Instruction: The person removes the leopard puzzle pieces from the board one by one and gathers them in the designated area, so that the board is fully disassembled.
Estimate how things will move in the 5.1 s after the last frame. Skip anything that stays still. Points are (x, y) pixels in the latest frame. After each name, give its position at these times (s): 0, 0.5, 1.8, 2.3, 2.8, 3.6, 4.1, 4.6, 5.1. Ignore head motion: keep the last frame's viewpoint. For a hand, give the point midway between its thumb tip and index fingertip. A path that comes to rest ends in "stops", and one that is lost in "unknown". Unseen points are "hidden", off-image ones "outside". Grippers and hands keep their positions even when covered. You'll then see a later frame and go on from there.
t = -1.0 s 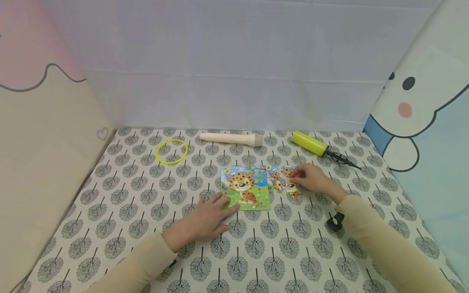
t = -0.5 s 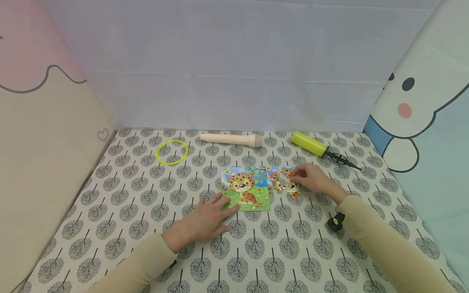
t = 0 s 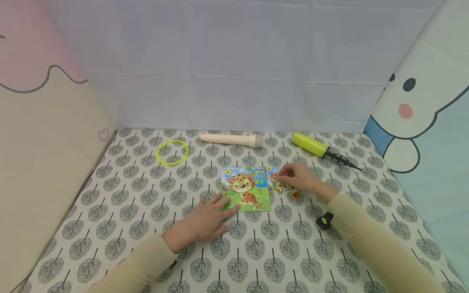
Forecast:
right hand: (277, 179) (258, 181) (251, 185) (253, 181) (254, 182) stops

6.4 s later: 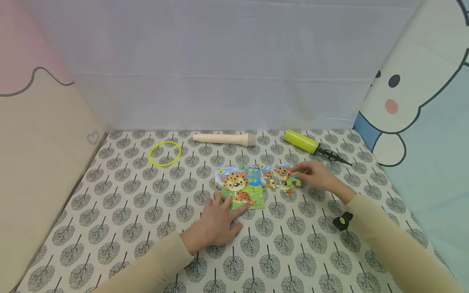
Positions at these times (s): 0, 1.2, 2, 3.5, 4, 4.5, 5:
blue and green puzzle piece: (294, 181) (306, 186) hidden (306, 186) stops
green grass corner puzzle piece: (226, 201) (226, 201) (226, 201) (225, 200) (225, 200) (226, 198) (243, 189)
left hand: (246, 213) (238, 217) stops
right hand: (292, 173) (306, 182) (269, 180) (223, 194) (223, 193) (225, 187) (240, 177)

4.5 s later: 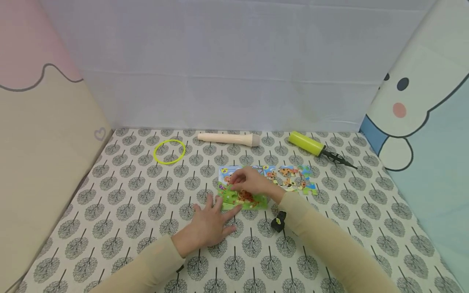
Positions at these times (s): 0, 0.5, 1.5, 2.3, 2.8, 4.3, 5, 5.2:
green grass corner puzzle piece: (229, 197) (247, 189) (274, 201) stops
right hand: (229, 187) (244, 177) (273, 192) (268, 190) (251, 190) (239, 199) (241, 194) (241, 194)

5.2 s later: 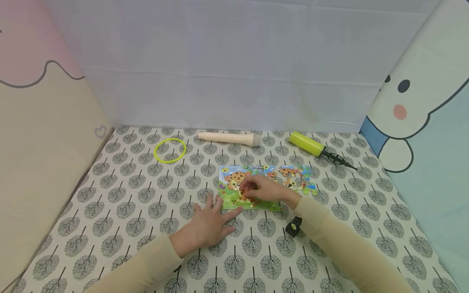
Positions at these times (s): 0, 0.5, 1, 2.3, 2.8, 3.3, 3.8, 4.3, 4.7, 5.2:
leopard body puzzle piece: (246, 197) (247, 196) (253, 191) (292, 202) stops
right hand: (241, 193) (243, 193) (252, 187) (291, 198) (292, 198) (293, 201) (293, 201) (275, 189) (258, 189) (253, 195)

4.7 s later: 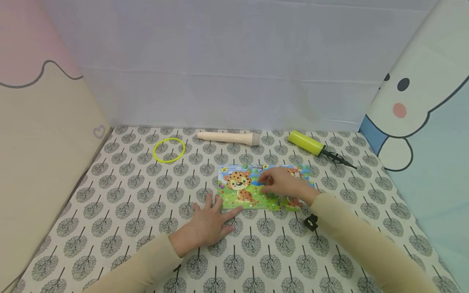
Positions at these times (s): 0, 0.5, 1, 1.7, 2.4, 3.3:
green corner puzzle piece with leopard tail: (259, 200) (260, 202) (260, 201) (259, 199) (271, 194) (311, 203)
right hand: (257, 188) (253, 195) (253, 195) (254, 193) (270, 186) (311, 196)

